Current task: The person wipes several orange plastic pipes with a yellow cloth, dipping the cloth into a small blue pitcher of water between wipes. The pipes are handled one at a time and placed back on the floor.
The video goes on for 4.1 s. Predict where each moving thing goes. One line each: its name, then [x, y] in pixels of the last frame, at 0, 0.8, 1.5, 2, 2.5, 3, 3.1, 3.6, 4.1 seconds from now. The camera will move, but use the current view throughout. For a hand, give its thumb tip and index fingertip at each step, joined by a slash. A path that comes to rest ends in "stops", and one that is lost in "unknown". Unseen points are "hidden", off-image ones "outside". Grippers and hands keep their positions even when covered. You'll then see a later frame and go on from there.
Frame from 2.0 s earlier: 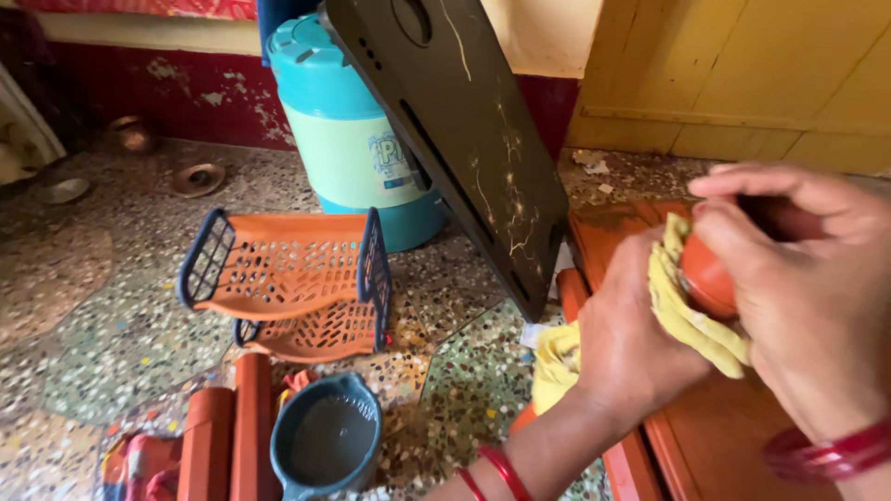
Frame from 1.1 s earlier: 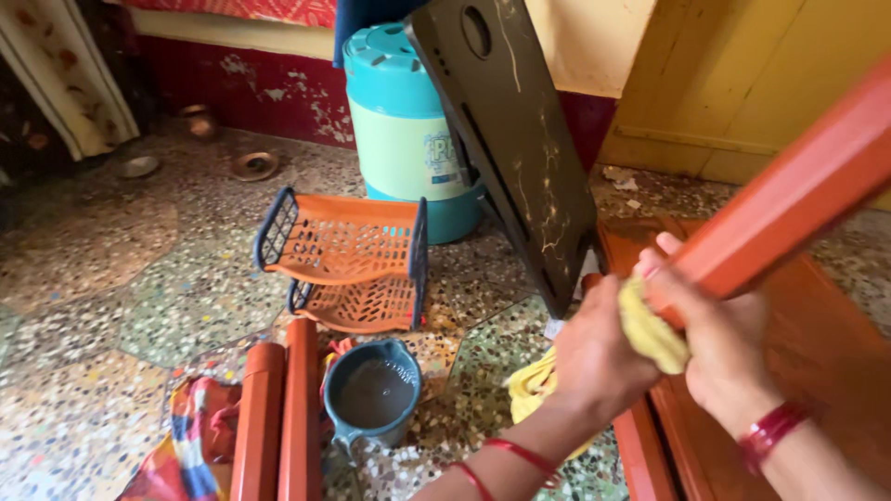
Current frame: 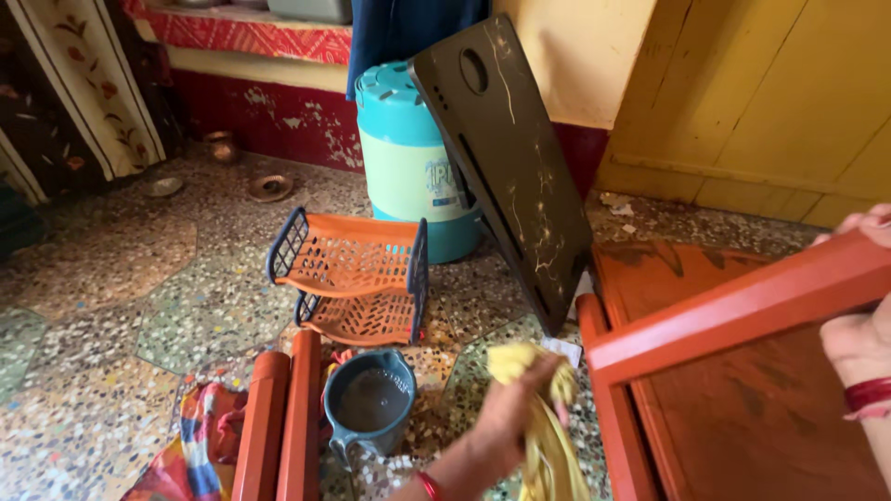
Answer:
yellow cloth: [543, 411] [547, 346] [624, 396] [647, 379] [564, 418] [603, 342] [645, 314] [695, 255] [601, 389]
orange plastic pipe: [759, 303] [726, 268] [753, 298] [774, 265] [708, 328] [672, 329] [677, 333] [729, 298] [696, 329]
left hand: [553, 352]/[556, 362] [551, 338]/[545, 351] [642, 465]/[619, 318] [668, 403]/[633, 322] [577, 442]/[543, 379] [637, 282]/[617, 260] [683, 281]/[650, 219] [717, 250]/[699, 249] [593, 364]/[586, 350]
right hand: [871, 227]/[884, 231] [704, 252]/[758, 208] [775, 236]/[786, 242] [730, 265]/[745, 243] [796, 231]/[809, 222] [725, 260]/[754, 231] [736, 247]/[763, 217] [733, 249]/[738, 225] [738, 269]/[743, 240]

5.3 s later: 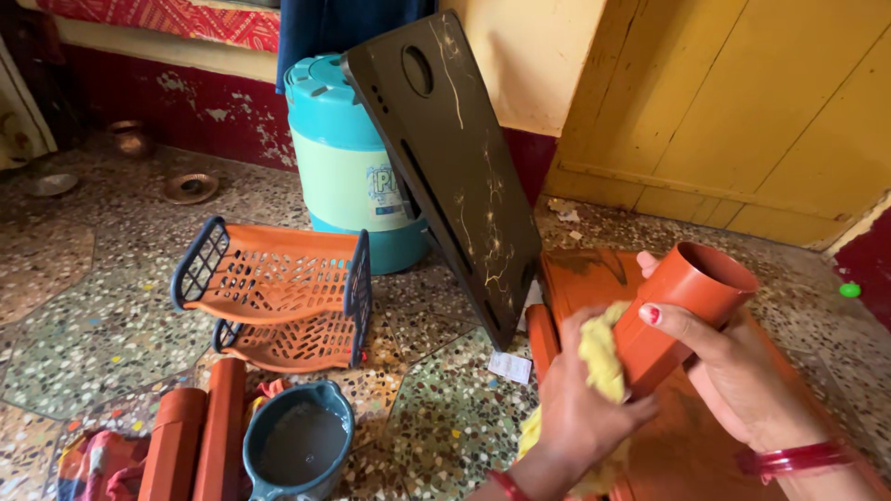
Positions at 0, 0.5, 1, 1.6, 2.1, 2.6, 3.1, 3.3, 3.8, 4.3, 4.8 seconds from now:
yellow cloth: [599, 359] [521, 438] [649, 320] [562, 438] [612, 369] [654, 293] [592, 445] [594, 351] [618, 356] [529, 421] [606, 365]
orange plastic pipe: [651, 345] [617, 386] [682, 349] [655, 401] [654, 418] [681, 354] [647, 381] [637, 359] [643, 354] [626, 377] [642, 365]
left hand: [660, 397]/[598, 308] [566, 474]/[522, 401] [629, 298]/[609, 250] [555, 389]/[573, 383] [585, 298]/[607, 313] [653, 294]/[637, 262] [596, 298]/[607, 305] [599, 295]/[583, 256] [660, 404]/[606, 311] [571, 457]/[528, 384] [619, 409]/[571, 305]
right hand: [657, 312]/[660, 262] [665, 330]/[716, 256] [691, 277]/[698, 261] [758, 312]/[737, 275] [740, 298]/[723, 261] [717, 289]/[674, 268] [727, 285]/[732, 249] [690, 286]/[708, 252] [694, 278]/[718, 253] [697, 279]/[727, 263] [691, 272]/[737, 259]

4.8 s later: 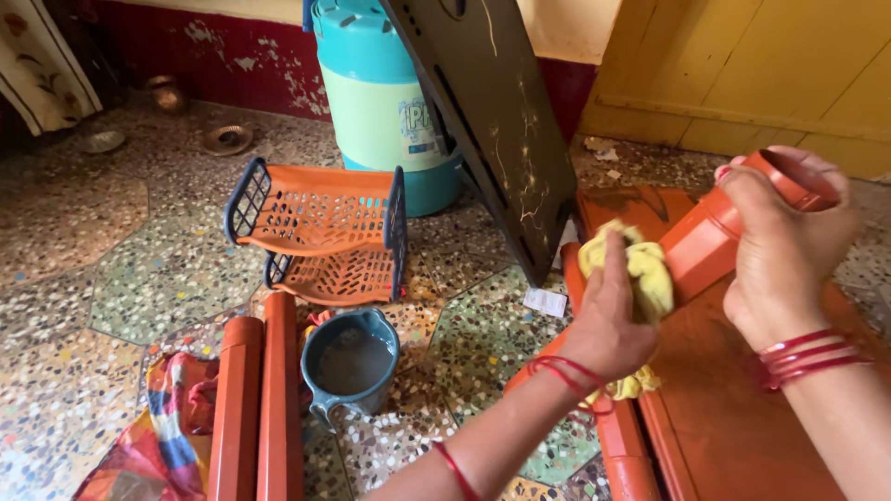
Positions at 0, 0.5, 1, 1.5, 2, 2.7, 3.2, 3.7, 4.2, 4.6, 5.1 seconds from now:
yellow cloth: [638, 281] [675, 264] [631, 314] [555, 365] [549, 394] [445, 406] [254, 399] [142, 469] [182, 485] [198, 474] [249, 365]
orange plastic pipe: [675, 271] [666, 251] [665, 273] [635, 225] [666, 234] [541, 236] [401, 248] [158, 499] outside outside [193, 457]
left hand: [649, 322]/[604, 225] [706, 297]/[650, 192] [654, 341]/[617, 286] [580, 373]/[542, 317] [580, 396]/[560, 328] [479, 380]/[453, 352] [293, 365]/[276, 347] [196, 395]/[204, 396] [226, 438]/[212, 430] [238, 433]/[205, 409] [269, 301]/[261, 315]
right hand: [731, 175]/[781, 160] [721, 174]/[749, 159] [761, 175]/[755, 178] [660, 223]/[684, 206] [666, 203]/[664, 191] [522, 225]/[539, 201] [378, 291]/[405, 241] [174, 496]/[207, 432] outside/[225, 453] outside/[243, 441] [242, 453]/[243, 424]

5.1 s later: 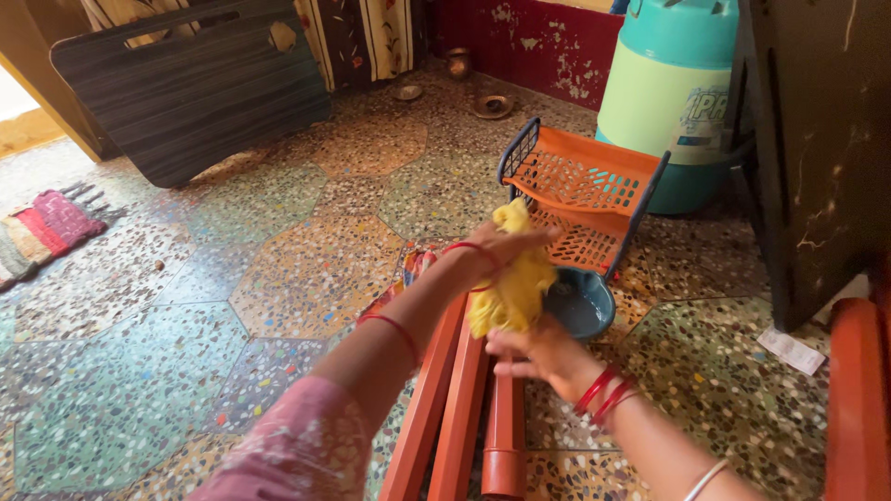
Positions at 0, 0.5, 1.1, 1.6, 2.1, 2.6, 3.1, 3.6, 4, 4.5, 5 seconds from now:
yellow cloth: [511, 281] [586, 319] [586, 341] [606, 350] [607, 347] [609, 344] [610, 341] [611, 319] [618, 307] [613, 299] [601, 311]
left hand: [550, 236]/[527, 248] [581, 296]/[568, 265] [569, 344]/[573, 332] [608, 326]/[609, 301] [589, 374]/[599, 361] [593, 384]/[601, 370] [625, 298]/[605, 281] [588, 302]/[591, 276] [625, 344]/[607, 301] [617, 300]/[618, 273] [622, 326]/[594, 292]
right hand: [497, 337]/[494, 320] [617, 332]/[611, 279] [605, 352]/[603, 327] [639, 351]/[643, 351] [619, 371]/[627, 384] [629, 362]/[633, 333] [614, 366]/[611, 315] [623, 338]/[612, 300] [623, 322]/[618, 286] [656, 291]/[614, 305] [645, 281]/[605, 291]

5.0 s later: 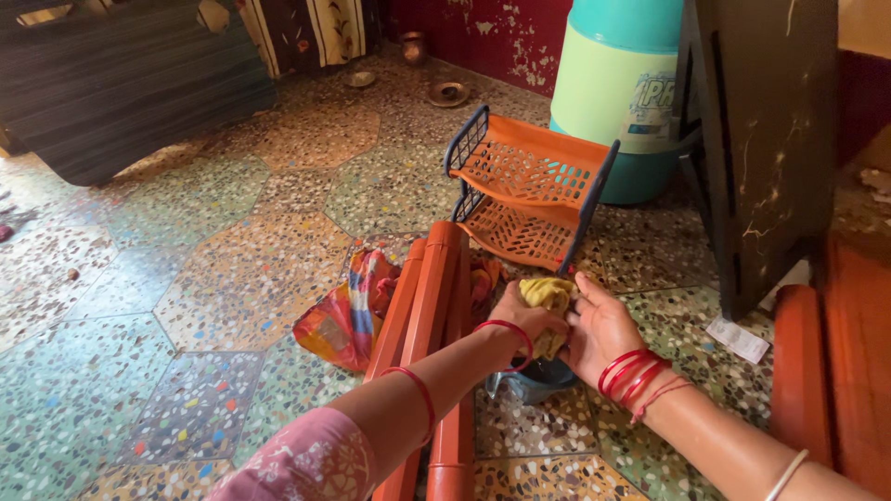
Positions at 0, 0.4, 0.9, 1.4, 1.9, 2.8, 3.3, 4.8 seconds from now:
yellow cloth: [546, 306] [553, 314] [556, 320] [576, 320] [571, 321] [563, 322] [597, 330] [571, 319]
left hand: [566, 320]/[539, 286] [558, 334]/[531, 299] [561, 277]/[571, 298] [544, 354]/[592, 298] [550, 327]/[568, 294] [537, 353]/[538, 340] [579, 313]/[599, 293] [563, 344]/[549, 329]
right hand: [585, 273]/[547, 285] [568, 291]/[557, 277] [548, 315]/[536, 312] [561, 338]/[566, 341] [545, 351]/[548, 339] [561, 352]/[582, 338] [570, 336]/[591, 332] [577, 337]/[580, 312]

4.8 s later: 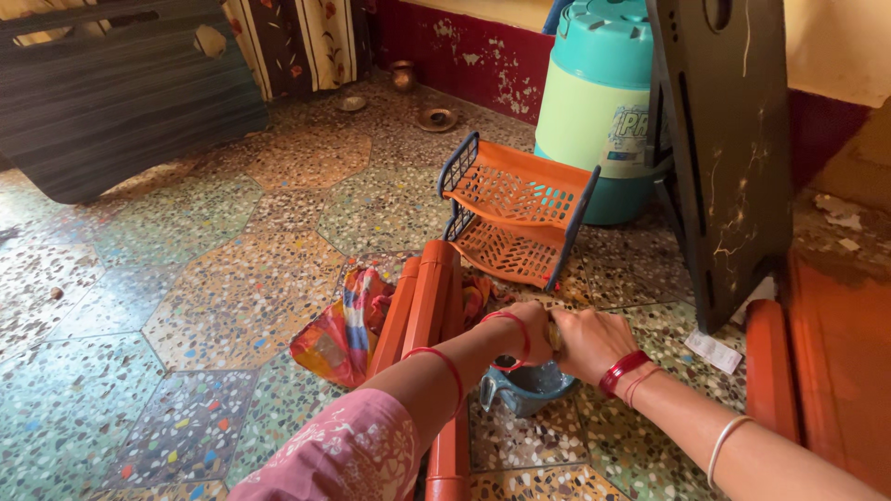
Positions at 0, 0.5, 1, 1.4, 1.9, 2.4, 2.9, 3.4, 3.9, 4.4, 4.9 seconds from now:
yellow cloth: [553, 334] [554, 345] [567, 360] [577, 354] [568, 331] [597, 417] [579, 430] [608, 435] [610, 407] [782, 366] [812, 339]
orange plastic pipe: [770, 390] [770, 390] [770, 390] [770, 390] [770, 390] [770, 390] [766, 420] [874, 396] outside outside [870, 317]
left hand: [546, 358]/[532, 345] [544, 391]/[526, 375] [554, 414]/[540, 368] [549, 393]/[558, 352] [545, 330]/[556, 300] [596, 394]/[585, 359] [585, 385]/[571, 360] [617, 388]/[606, 362] [644, 336]/[637, 329] [823, 278]/[812, 273] outside/[884, 211]
right hand: [558, 351]/[561, 327] [565, 358]/[549, 320] [584, 378]/[554, 311] [574, 386]/[567, 307] [702, 429]/[699, 370] outside/[717, 461] outside/[725, 449] [861, 398]/[838, 349] outside outside outside

